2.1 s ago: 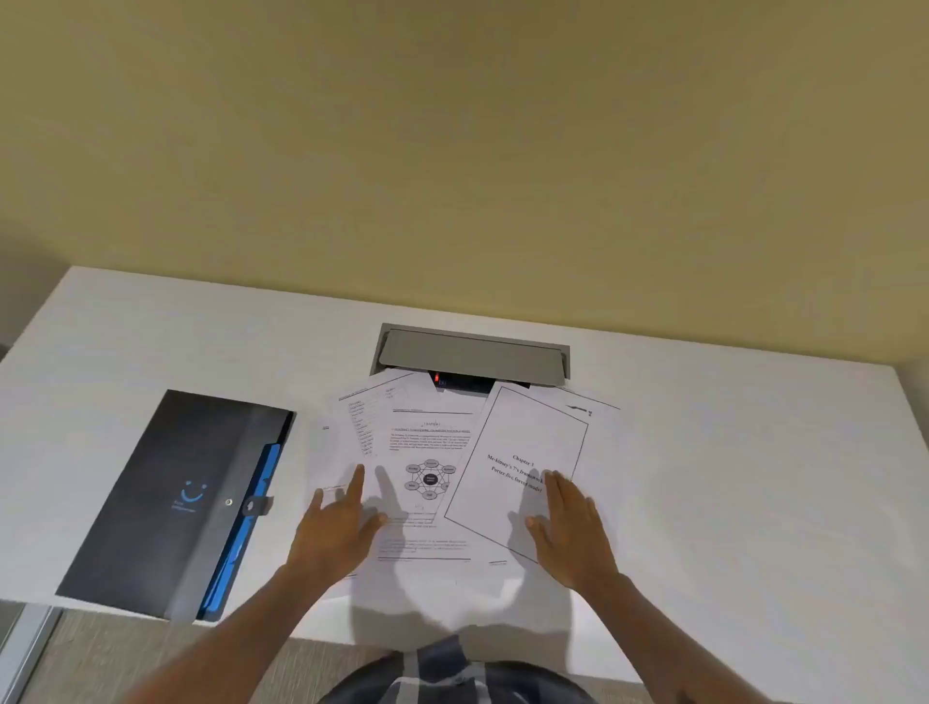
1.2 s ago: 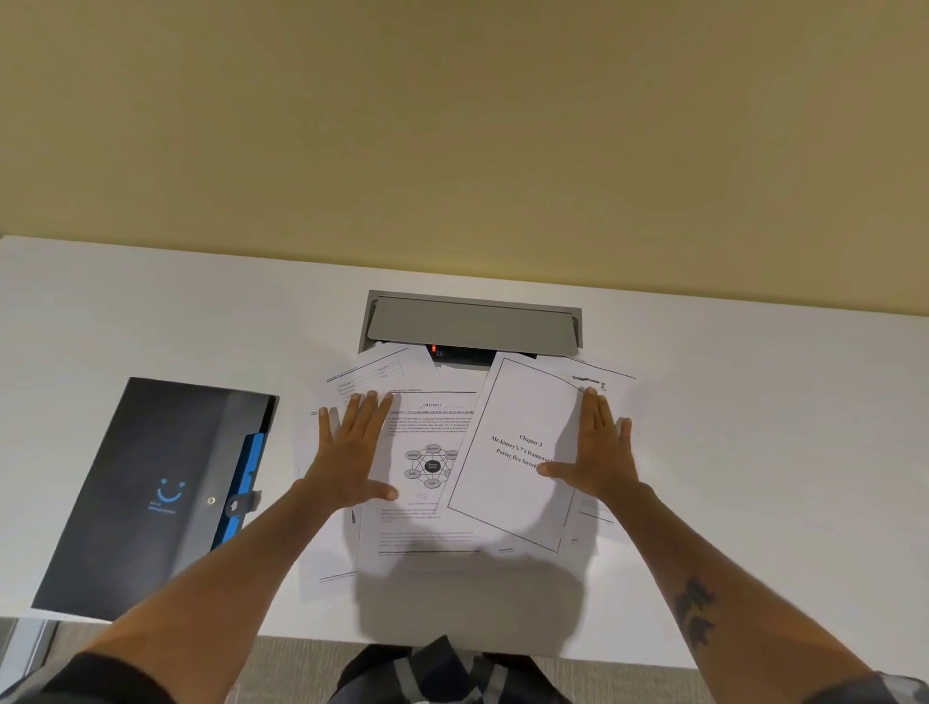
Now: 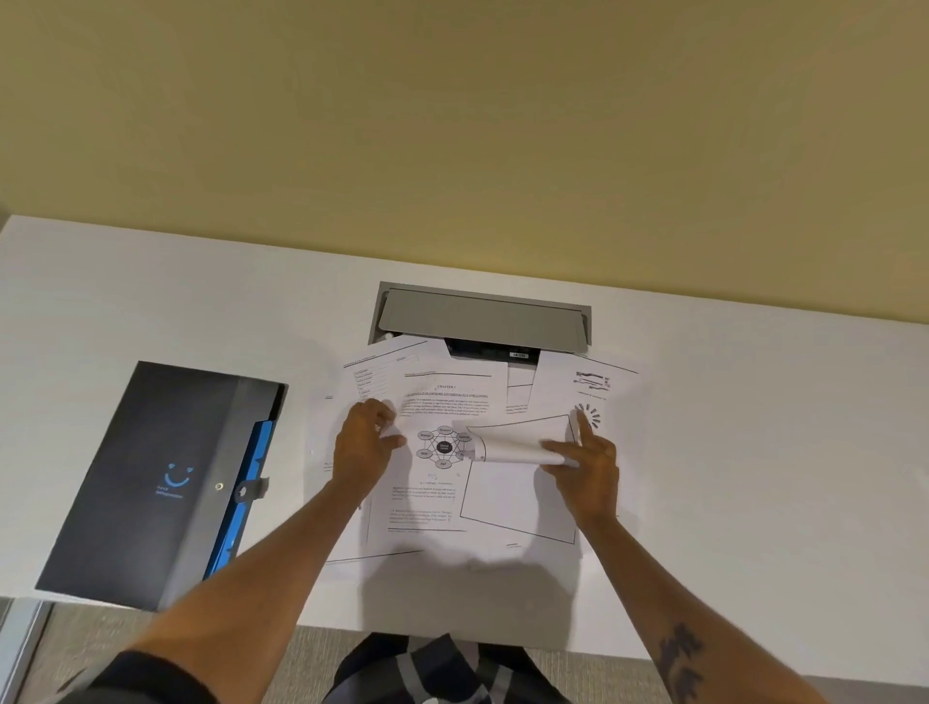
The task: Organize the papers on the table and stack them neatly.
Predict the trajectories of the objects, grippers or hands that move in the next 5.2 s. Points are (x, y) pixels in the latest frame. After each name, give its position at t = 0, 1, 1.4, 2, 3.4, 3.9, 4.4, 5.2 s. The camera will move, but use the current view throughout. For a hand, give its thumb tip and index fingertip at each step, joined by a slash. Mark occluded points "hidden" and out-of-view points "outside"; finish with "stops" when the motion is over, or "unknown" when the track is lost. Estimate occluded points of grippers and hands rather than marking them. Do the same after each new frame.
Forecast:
bordered chapter title sheet: (520, 479) (444, 492) (436, 497) (433, 507) (441, 557) (446, 563) (420, 563) (413, 565)
sheet with logo and illustrations: (584, 430) (584, 430) (581, 433) (582, 438) (538, 556) (531, 564) hidden hidden
sheet with text paragraphs: (518, 402) (518, 402) (518, 402) (518, 402) (518, 402) (518, 402) (533, 476) (563, 506)
left hand: (406, 443)/(392, 422) (410, 469)/(385, 424) (395, 481)/(394, 467) (390, 492)/(385, 484) (391, 540)/(389, 519) (392, 539)/(390, 529) (370, 559)/(368, 541) (364, 566)/(361, 545)
right hand: (544, 471)/(542, 442) (484, 494)/(480, 462) (588, 428)/(612, 382) (606, 449)/(639, 386) (511, 523)/(498, 507) (493, 538)/(475, 521) (527, 448)/(546, 381) (578, 499)/(606, 450)

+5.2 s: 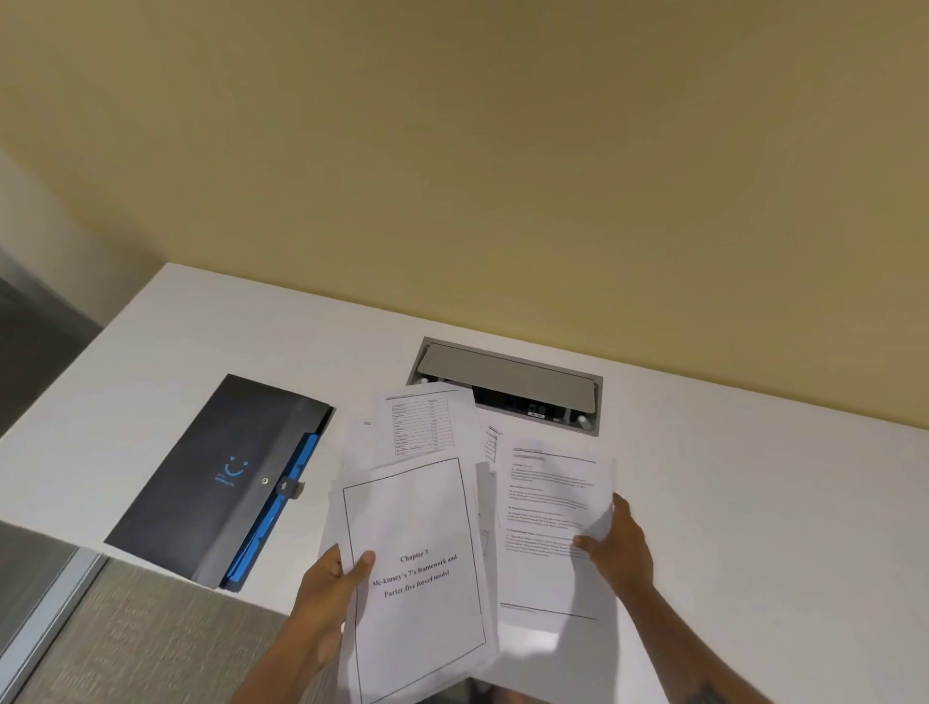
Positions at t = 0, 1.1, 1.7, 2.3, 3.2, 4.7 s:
bordered chapter title sheet: (414, 575) (416, 582) (400, 573) (383, 574) (385, 547) (342, 583)
sheet with text paragraphs: (553, 530) (505, 577) hidden hidden hidden hidden
sheet with list and text: (491, 450) (491, 450) (491, 450) (488, 519) (576, 544) hidden
sheet with printed table: (428, 438) (428, 438) (428, 438) (428, 438) (428, 438) (440, 485)
left hand: (371, 559)/(372, 543) (372, 558)/(371, 567) (353, 563)/(353, 548) (334, 571)/(335, 561) (339, 546)/(342, 532) (288, 589)/(291, 575)
right hand: (575, 546)/(606, 504) (486, 557)/(475, 546) (491, 491)/(486, 519) (522, 532)/(555, 479) (660, 546)/(648, 550) (465, 566)/(485, 539)

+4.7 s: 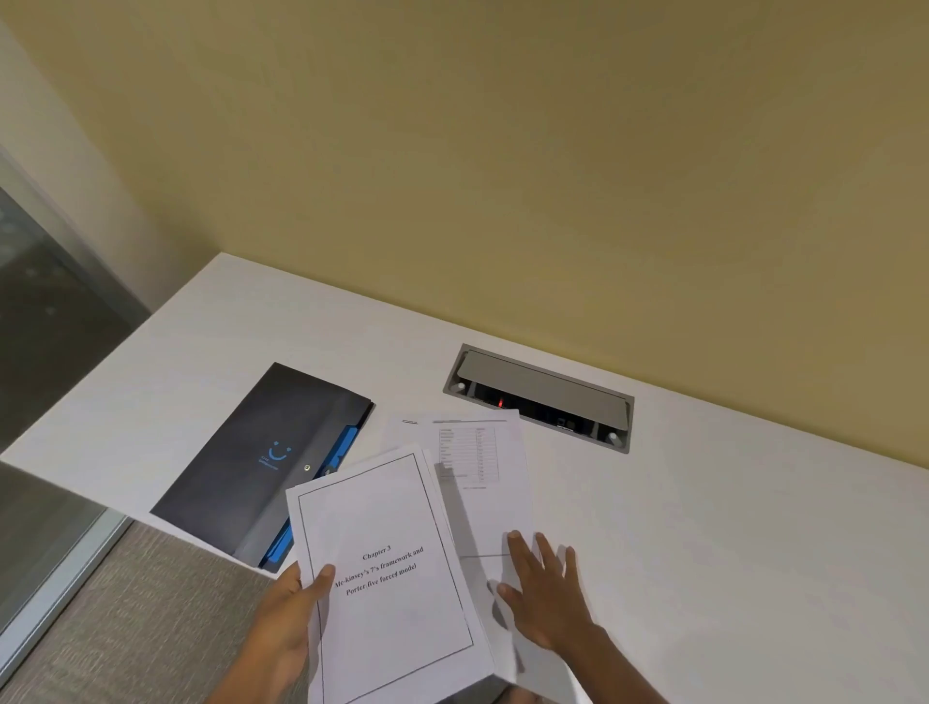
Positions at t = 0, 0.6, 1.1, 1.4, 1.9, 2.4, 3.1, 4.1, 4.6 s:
bordered chapter title sheet: (383, 572) (399, 546) (390, 547) (400, 550) (403, 547) (426, 554) (384, 548) (390, 537) (451, 546)
sheet with printed table: (479, 486) (503, 523) (503, 519) (509, 531) (526, 541) (504, 548) hidden hidden hidden
sheet with header and dark picture: (408, 434) (408, 434) (408, 434) (408, 434) (408, 434) (408, 434) (430, 431) (467, 470) hidden
left hand: (333, 572)/(335, 559) (351, 542)/(353, 531) (339, 548)/(340, 536) (349, 548)/(352, 537) (355, 544)/(357, 529) (379, 547)/(382, 534) (336, 548)/(333, 527) (344, 535)/(341, 514) (399, 534)/(400, 521)
right hand: (502, 566)/(517, 543) (520, 552)/(537, 497) (509, 531)/(538, 453) (521, 540)/(541, 475) (550, 537)/(552, 523) (480, 526)/(471, 516) (445, 473)/(483, 431) (494, 504)/(491, 486) (508, 547)/(487, 515)

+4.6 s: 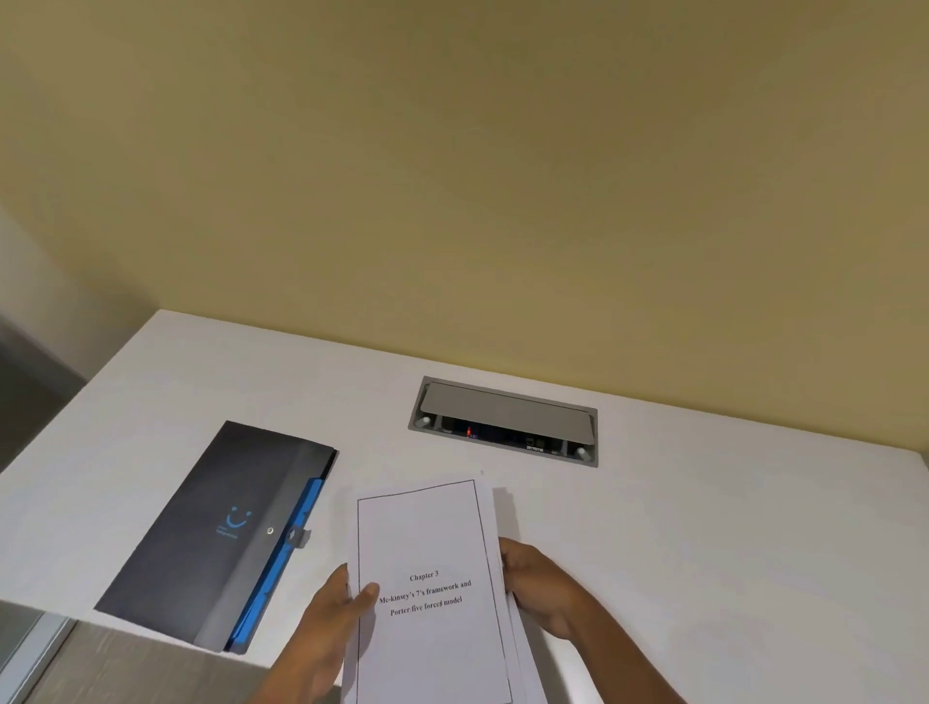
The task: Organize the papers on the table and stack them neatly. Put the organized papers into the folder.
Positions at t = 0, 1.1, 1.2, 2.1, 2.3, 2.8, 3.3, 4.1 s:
bordered chapter title sheet: (428, 595) (483, 540) (485, 537) (487, 534) (490, 536) (472, 561) (482, 572) (494, 579)
left hand: (373, 590)/(374, 575) (429, 548)/(423, 514) (432, 546)/(429, 517) (433, 529)/(429, 500) (433, 538)/(433, 509) (420, 551)/(413, 561) (296, 582)/(282, 556) (257, 567)/(244, 518)
right hand: (487, 586)/(462, 556) (524, 560)/(532, 536) (523, 557)/(528, 536) (523, 553)/(528, 533) (521, 555)/(527, 537) (514, 574)/(510, 561) (521, 593)/(523, 579) (531, 608)/(527, 596)

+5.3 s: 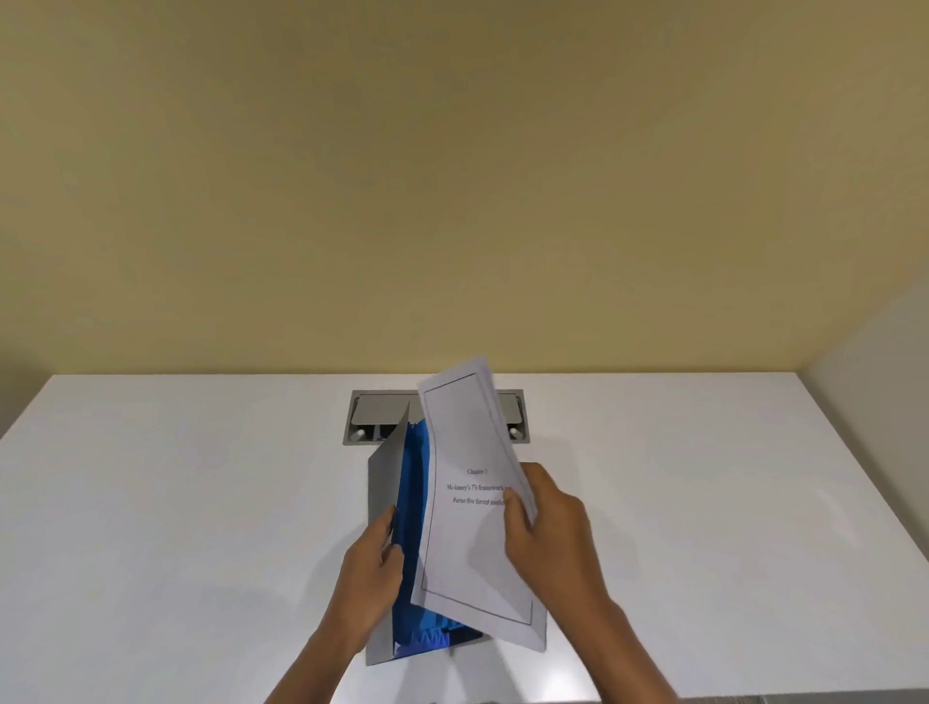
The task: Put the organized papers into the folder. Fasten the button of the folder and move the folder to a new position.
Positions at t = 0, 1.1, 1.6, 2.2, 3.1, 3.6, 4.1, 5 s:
black folder with blue smiley: (409, 540) (409, 532) (413, 529) (431, 549) (427, 544) (420, 540) (417, 538) (276, 549)
bordered chapter title sheet: (475, 501) (423, 519) (427, 521) hidden hidden hidden hidden hidden
left hand: (398, 541)/(395, 505) (403, 534)/(400, 505) (407, 536)/(398, 506) (476, 588)/(461, 541) (444, 623)/(433, 563) (445, 619)/(430, 560) (388, 571)/(382, 546) (212, 615)/(213, 609)
right hand: (512, 490)/(505, 476) (417, 520)/(429, 487) (421, 523)/(436, 496) (514, 572)/(514, 558) (484, 559)/(480, 555) (475, 541)/(478, 542) (479, 549)/(493, 540) (351, 574)/(361, 558)

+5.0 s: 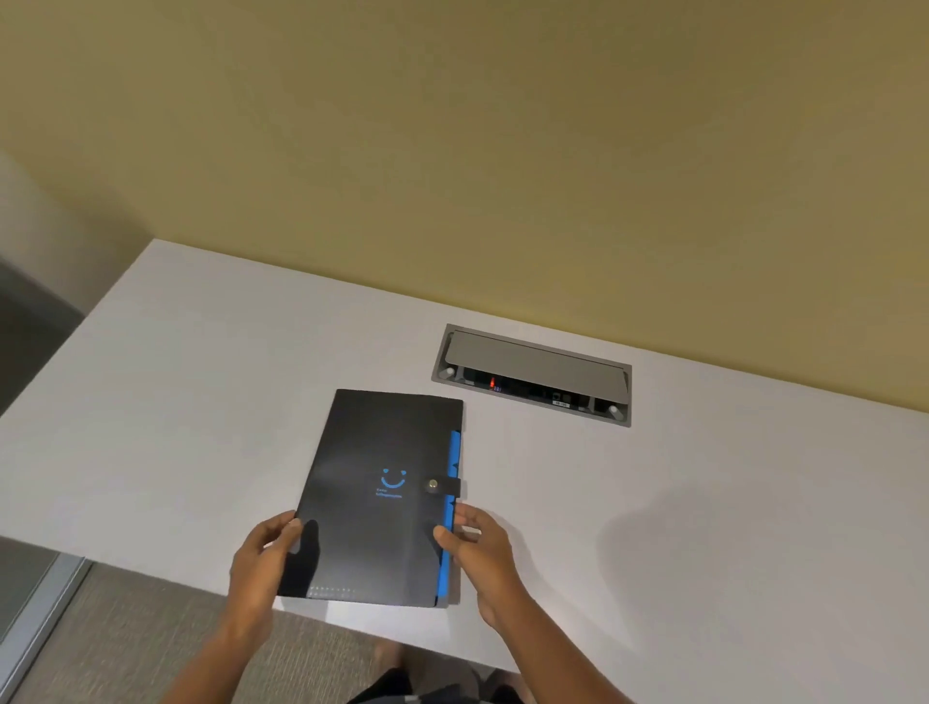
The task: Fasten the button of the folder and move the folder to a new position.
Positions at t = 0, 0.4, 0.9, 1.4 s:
black folder with blue smiley: (380, 494) (335, 414) (358, 365) (365, 357)
left hand: (298, 527)/(297, 518) (262, 439)/(260, 433) (294, 377)/(290, 372) (304, 373)/(294, 366)
right hand: (438, 527)/(450, 512) (378, 450)/(402, 431) (381, 402)/(412, 390) (389, 395)/(417, 380)

